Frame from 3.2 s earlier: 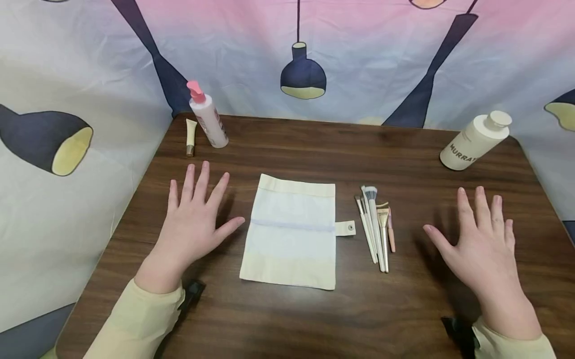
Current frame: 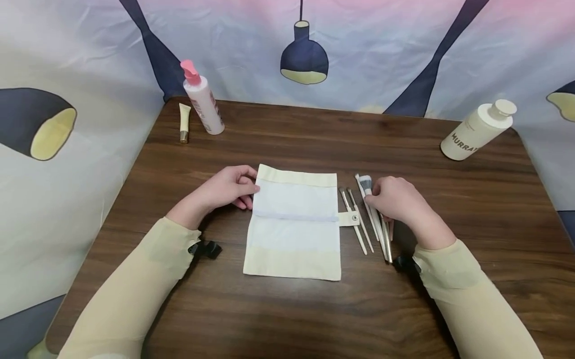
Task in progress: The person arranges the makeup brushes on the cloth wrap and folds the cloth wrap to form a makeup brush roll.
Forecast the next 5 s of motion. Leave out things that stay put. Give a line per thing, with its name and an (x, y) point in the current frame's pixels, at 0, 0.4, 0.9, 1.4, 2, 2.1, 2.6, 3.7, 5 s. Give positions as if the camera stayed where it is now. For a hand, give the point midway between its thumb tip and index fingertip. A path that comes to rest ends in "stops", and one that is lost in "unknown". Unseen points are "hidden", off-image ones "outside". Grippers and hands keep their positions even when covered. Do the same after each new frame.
white brush with fluffy gray bristles: (375, 215) (372, 201) (346, 177) (296, 170) (274, 174) (272, 179) (268, 200) (268, 205) (268, 205)
right hand: (365, 200) (370, 187) (339, 160) (293, 152) (269, 156) (268, 162) (262, 182) (278, 187) (370, 214)

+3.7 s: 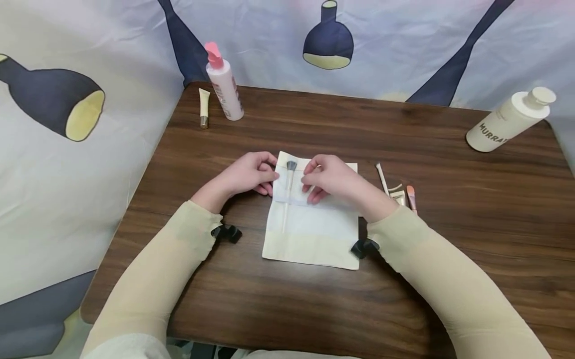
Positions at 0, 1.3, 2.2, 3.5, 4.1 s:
gold wide flat brush: (398, 199) (406, 221) (386, 194) (303, 178) (300, 197)
right hand: (298, 176) (391, 205) (382, 182) (305, 161) (298, 176)

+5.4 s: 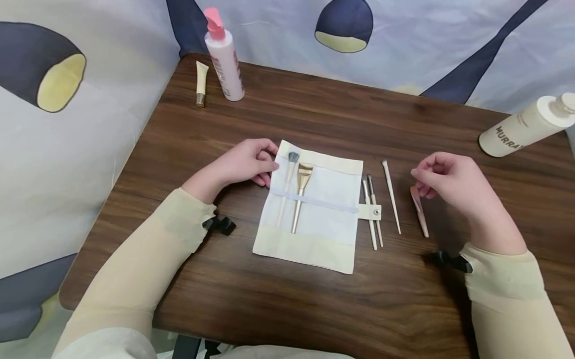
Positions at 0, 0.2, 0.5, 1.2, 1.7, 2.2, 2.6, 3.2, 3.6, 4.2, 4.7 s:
small pink brush with orange bristles: (420, 211) (420, 211) (420, 211) (430, 210) (422, 201) (380, 177) (335, 174) (323, 185) (321, 193) stops
right hand: (409, 175) (416, 183) (418, 199) (411, 206) (407, 195) (368, 169) (330, 162) (318, 172) (315, 180) (328, 166) (384, 169)

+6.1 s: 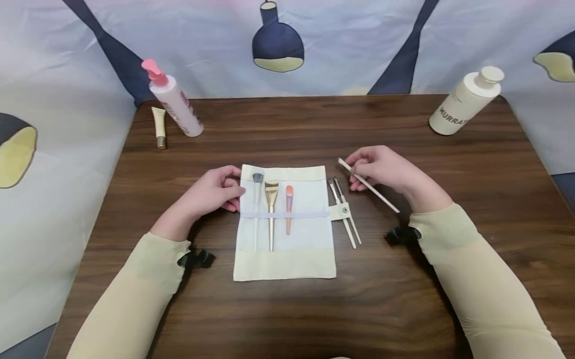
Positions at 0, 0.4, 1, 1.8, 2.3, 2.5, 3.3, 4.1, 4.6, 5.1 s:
slim white brush with pale tip: (368, 185) (354, 181) (309, 177) (300, 195) (298, 209) stops
thin cream brush with dark ferrule: (348, 211) (348, 211) (348, 211) (348, 211) (348, 211) (348, 211) (348, 211) (354, 209) (348, 193) (329, 173)
right hand: (344, 167) (339, 163) (305, 160) (294, 171) (296, 189) (298, 192) (334, 191) (338, 192) (336, 168) (322, 153)

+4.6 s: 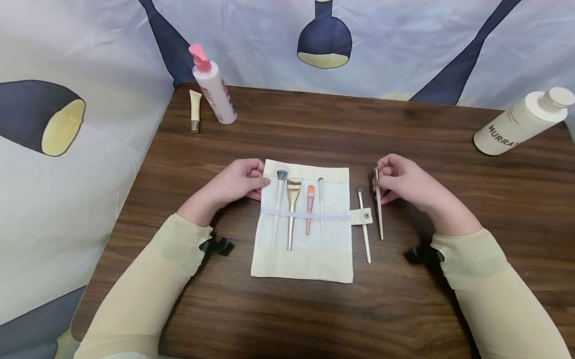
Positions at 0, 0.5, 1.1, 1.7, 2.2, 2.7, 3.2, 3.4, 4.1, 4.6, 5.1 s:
thin cream brush with dark ferrule: (379, 202) (363, 180) (340, 184) (334, 204) (331, 217) (335, 221) stops
slim white brush with brown angled tip: (364, 225) (364, 225) (364, 225) (364, 225) (364, 225) (364, 225) (370, 225) (376, 220) (371, 186) (363, 177) (350, 195)
right hand: (370, 175) (358, 158) (343, 157) (331, 176) (328, 190) (352, 179) (359, 202) (362, 200) (361, 160) (365, 143) (344, 165)

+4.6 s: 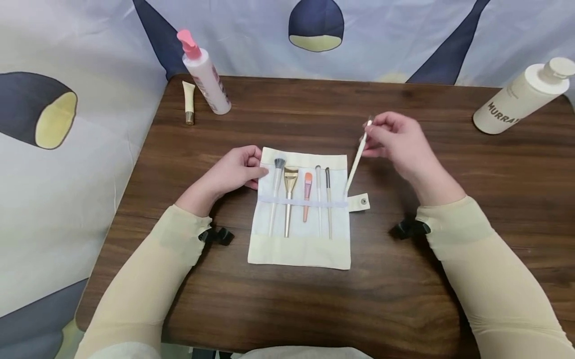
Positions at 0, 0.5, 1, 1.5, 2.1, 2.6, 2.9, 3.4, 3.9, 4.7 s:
cream cloth brush wrap: (302, 206) (302, 207) (302, 206) (302, 206) (302, 208) (302, 211) (321, 221) (334, 203) (336, 196) (337, 191)
slim white brush with brown angled tip: (358, 159) (345, 178) (341, 195) (341, 203) stops
left hand: (260, 168) (260, 169) (261, 168) (261, 167) (263, 162) (263, 156) (260, 171) (264, 203) (269, 214) (270, 217)
right hand: (360, 127) (340, 152) (336, 172) (335, 179) (345, 185) (355, 211) (364, 195) (342, 155) (351, 180) (378, 230)

